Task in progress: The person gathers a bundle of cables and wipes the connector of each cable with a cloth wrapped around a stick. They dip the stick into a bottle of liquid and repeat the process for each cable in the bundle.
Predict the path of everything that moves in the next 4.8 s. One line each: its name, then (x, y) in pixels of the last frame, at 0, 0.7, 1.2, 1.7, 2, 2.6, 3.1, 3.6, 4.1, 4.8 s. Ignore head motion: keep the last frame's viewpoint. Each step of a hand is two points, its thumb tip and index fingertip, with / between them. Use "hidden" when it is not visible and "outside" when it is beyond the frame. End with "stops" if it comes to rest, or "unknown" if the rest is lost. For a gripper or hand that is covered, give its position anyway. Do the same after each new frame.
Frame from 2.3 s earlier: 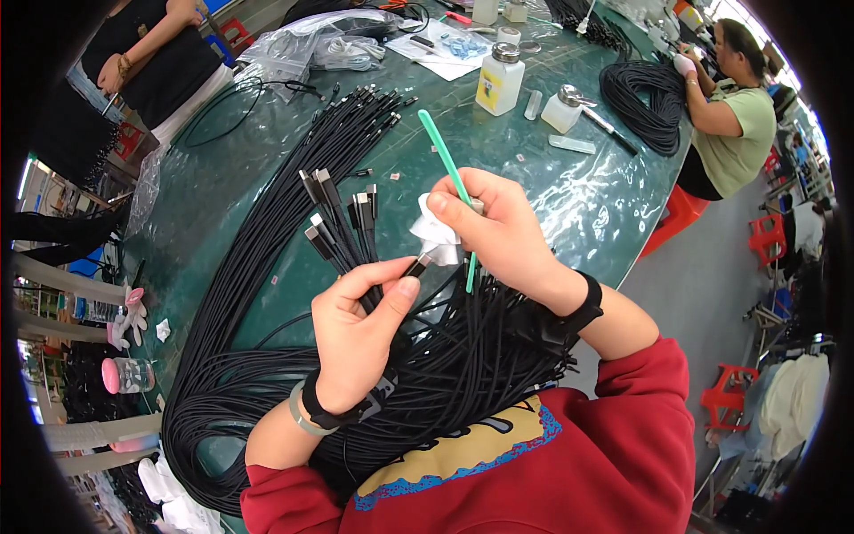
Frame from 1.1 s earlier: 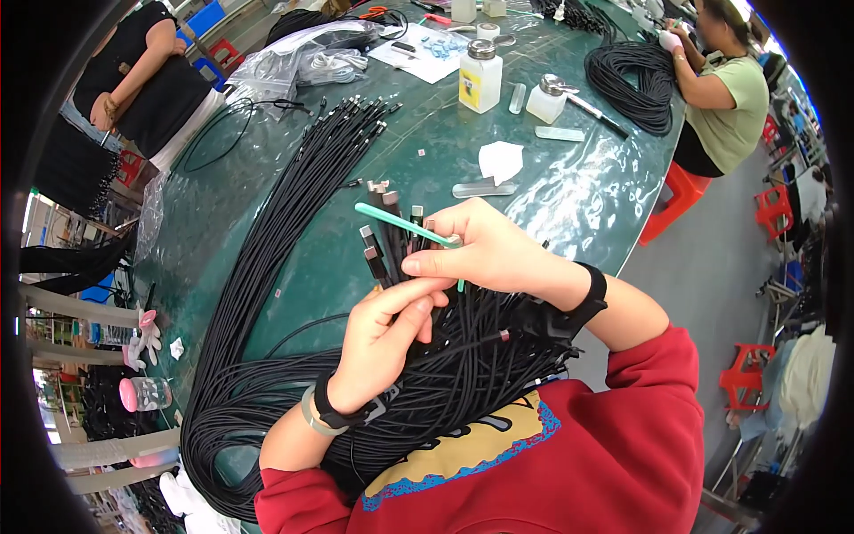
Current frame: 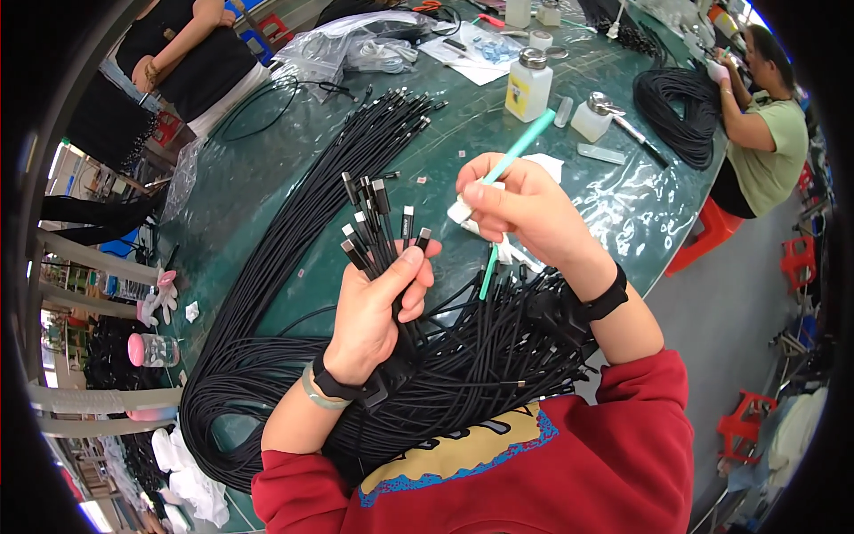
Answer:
bundle of black cables: (379, 254) (386, 257) (388, 258) (378, 265) (381, 269) (383, 265) (384, 266) (384, 271) (398, 261) (392, 262)
green cloth-tipped stick: (504, 163) (482, 187) (491, 186) (513, 176) (486, 203) (495, 200) (504, 188) (506, 183) (518, 167) (515, 191)
left hand: (413, 247)/(435, 250) (421, 255)/(435, 255) (423, 254)/(438, 258) (426, 264)/(434, 260) (434, 268)/(432, 258) (432, 267)/(428, 255) (432, 266)/(433, 258) (435, 269)/(434, 259) (440, 260)/(442, 247) (426, 252)/(443, 248)
right hand: (472, 182)/(462, 200) (443, 233)/(438, 219) (447, 231)/(442, 218) (460, 221)/(458, 204) (444, 242)/(441, 223) (447, 237)/(446, 223) (452, 228)/(451, 213) (456, 229)/(456, 215) (465, 212)/(467, 200) (460, 230)/(461, 213)

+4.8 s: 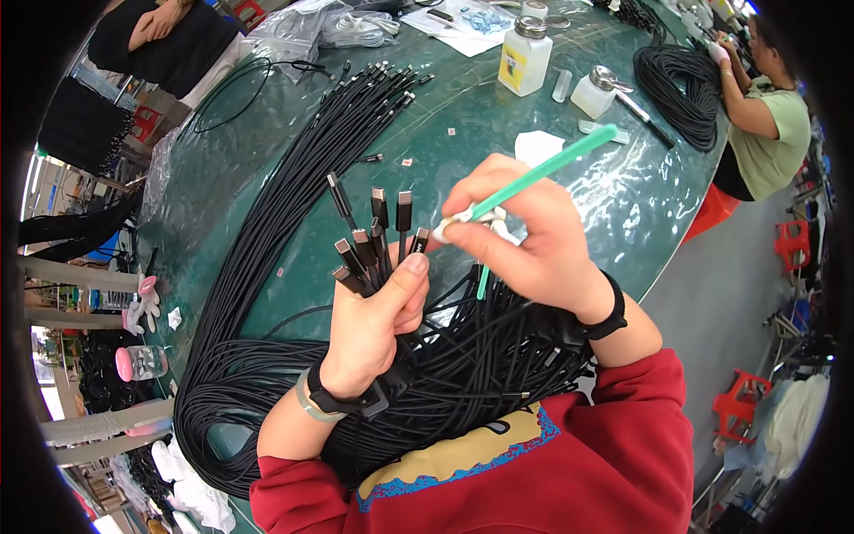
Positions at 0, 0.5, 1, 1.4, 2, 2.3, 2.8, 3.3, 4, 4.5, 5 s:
bundle of black cables: (376, 267) (382, 266) (382, 268) (377, 260) (377, 255) (374, 255) (372, 254) (370, 250) (376, 254) (368, 270) (387, 253)
green cloth-tipped stick: (523, 183) (512, 168) (502, 168) (523, 168) (497, 186) (496, 178) (513, 196) (513, 225) (543, 181) (517, 198) (543, 165)
left hand: (416, 255)/(435, 247) (424, 262)/(437, 261) (424, 265)/(441, 258) (414, 247)/(434, 254) (409, 250)/(434, 268) (406, 250)/(431, 268) (399, 245)/(417, 279) (393, 245)/(405, 285) (402, 255)/(429, 278) (419, 270)/(421, 262) (432, 259)/(437, 250)
right hand: (456, 230)/(457, 210) (445, 227)/(444, 210) (444, 227)/(441, 209) (461, 218)/(462, 200) (446, 232)/(446, 211) (443, 231)/(445, 214) (448, 236)/(446, 223) (446, 247)/(445, 237) (465, 226)/(469, 207) (461, 231)/(461, 215) (477, 208)/(479, 192)

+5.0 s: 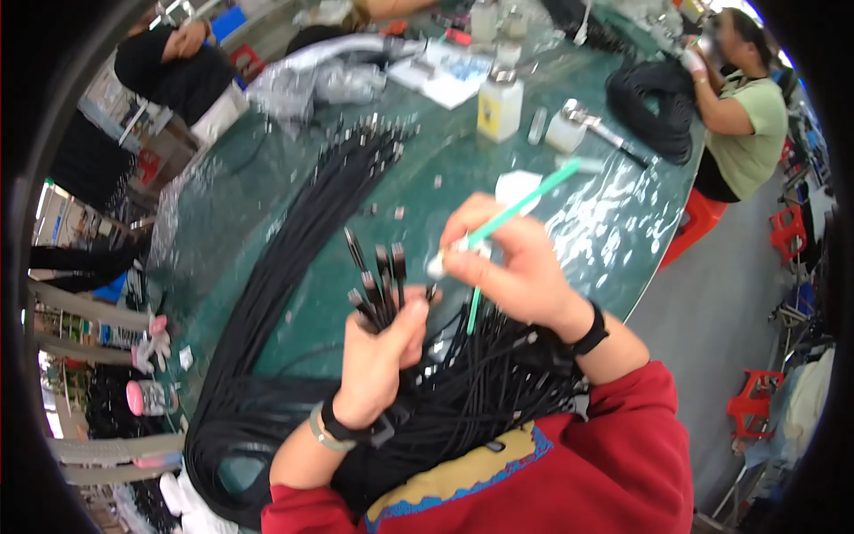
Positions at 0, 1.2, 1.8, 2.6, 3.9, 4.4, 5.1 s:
bundle of black cables: (382, 300) (377, 298) (379, 303) (376, 300) (364, 313) (365, 311) (371, 316)
green cloth-tipped stick: (504, 215) (506, 214) (496, 215) (485, 212) (490, 235) (499, 227) (476, 215)
left hand: (420, 304)/(424, 296) (410, 290)/(428, 279) (413, 293)/(426, 283) (410, 296)/(427, 286) (415, 302)/(411, 282) stops
right hand: (452, 257)/(453, 244) (455, 258)/(454, 241) (438, 268)/(438, 252) (437, 260)/(435, 247) (436, 275)/(435, 263) (441, 263)/(443, 253) (437, 262)/(440, 250)

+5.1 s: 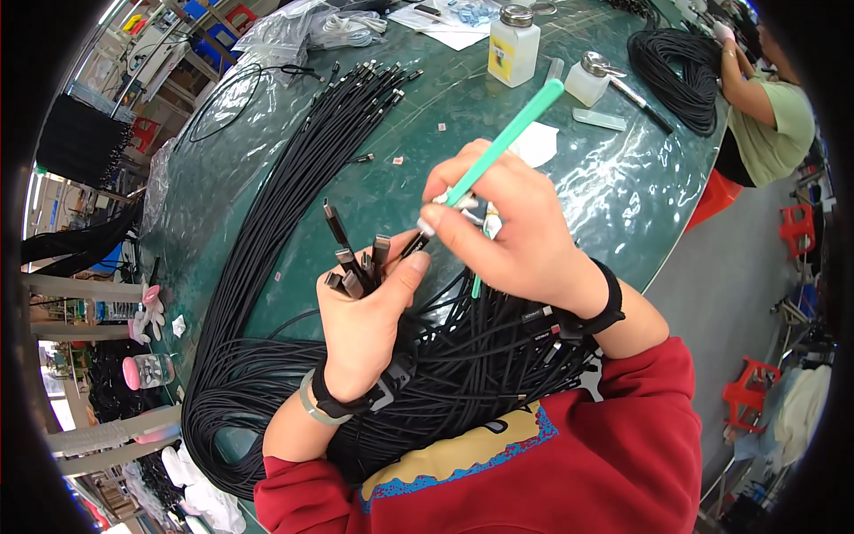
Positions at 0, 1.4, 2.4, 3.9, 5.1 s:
green cloth-tipped stick: (491, 156) (526, 175) (518, 180) (534, 217) (528, 189)
left hand: (420, 258)/(413, 235) (411, 258)/(425, 261) (414, 264)/(425, 266) (421, 273)/(408, 254) (414, 264)/(410, 257)
right hand: (442, 212)/(446, 197) (444, 227)/(445, 208) (447, 220)/(447, 203) (445, 237)/(448, 225) (450, 232)/(453, 218)

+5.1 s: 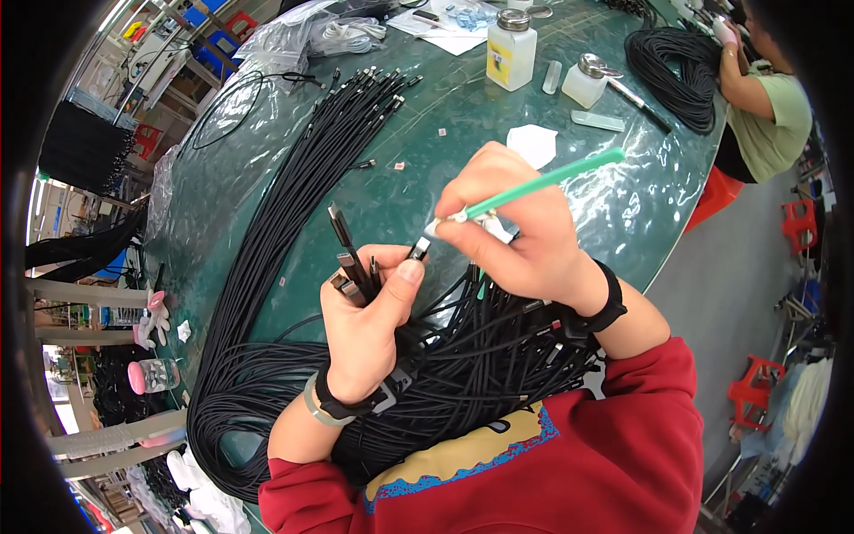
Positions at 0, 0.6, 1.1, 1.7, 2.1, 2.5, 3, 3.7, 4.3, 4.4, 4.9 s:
bundle of black cables: (360, 280) (354, 284) (361, 303) (357, 305) (354, 306) (358, 311) (356, 312) (351, 285) (380, 270) (385, 269) (373, 300)
green cloth-tipped stick: (523, 190) (514, 128) (431, 200) (433, 211) (560, 77) (520, 168) (522, 207) (520, 186) (480, 153) (485, 167) (529, 207)
white wiping cloth: (531, 144) (517, 149) (401, 252) (398, 248) (513, 133) stops
flat translucent gray file: hidden (505, 185) (505, 185) (505, 185) (505, 185) (505, 185) (505, 185) (505, 185) (505, 185) (487, 189) (451, 326)
left hand: (414, 267)/(410, 259) (404, 266)/(401, 260) (421, 291)/(413, 283) (415, 291)/(408, 282) (411, 291)/(406, 277) (418, 293)/(407, 279) (414, 293)/(404, 281) (383, 264)/(421, 290) (414, 257)/(450, 243) (415, 253)/(445, 239) (414, 286)/(439, 286)
right hand: (448, 234)/(450, 221) (533, 141)/(535, 135) (425, 273)/(418, 256) (420, 251)/(420, 235) (538, 114)/(536, 112) (462, 207)/(450, 227) (448, 241)/(446, 236) (446, 225)/(440, 223) (504, 166)/(501, 160) (504, 175)/(504, 167) (498, 229)/(491, 216)

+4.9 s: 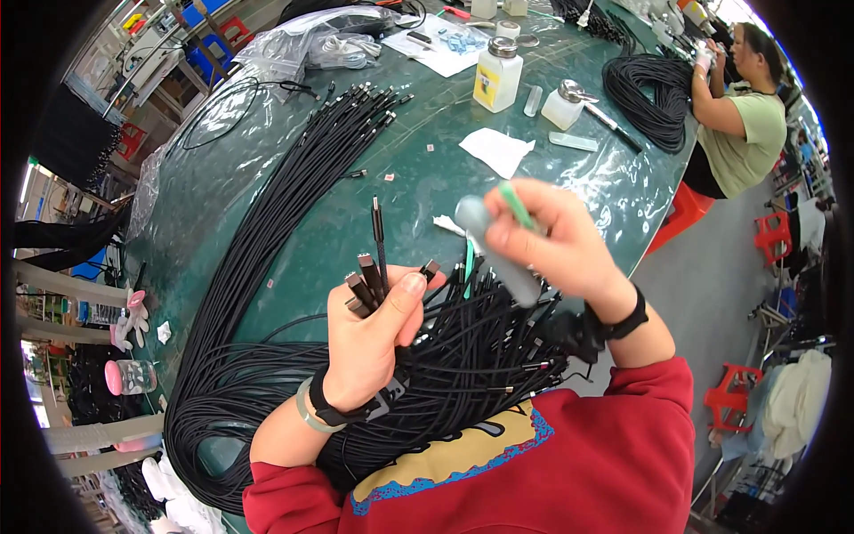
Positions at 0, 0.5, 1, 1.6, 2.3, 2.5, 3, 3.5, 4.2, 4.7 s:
bundle of black cables: (375, 290) (392, 307) (402, 309) (395, 311) (387, 313) (392, 315) (383, 304) (379, 295) (374, 282) (379, 293)
green cloth-tipped stick: (518, 210) (475, 271) (443, 224) (435, 187) (462, 224) (429, 248) (512, 212) (523, 190) (457, 229) (493, 183)
flat translucent gray file: (496, 251) (460, 295) (470, 270) (485, 237) (524, 261) (505, 270) (537, 253) (536, 205) hidden hidden
green cloth-tipped stick: (468, 264) (468, 264) (468, 264) (468, 264) (468, 264) (468, 264) (468, 264) (468, 264) (468, 264) (537, 192)
left hand: (416, 276)/(435, 279) (436, 299)/(451, 298) (444, 301)/(453, 304) (437, 299)/(444, 304) (429, 302)/(441, 302) (435, 306)/(447, 306) (419, 289)/(443, 288) (415, 284)/(440, 285) (404, 270)/(434, 275) (412, 279)/(439, 277)
right hand: (491, 228)/(484, 217) (449, 271)/(437, 257) (436, 235)/(428, 219) (432, 207)/(425, 193) (444, 242)/(438, 220) (437, 241)/(434, 221) (489, 223)/(480, 214) (522, 206)/(524, 202) (481, 231)/(472, 225) (480, 254)/(464, 235)

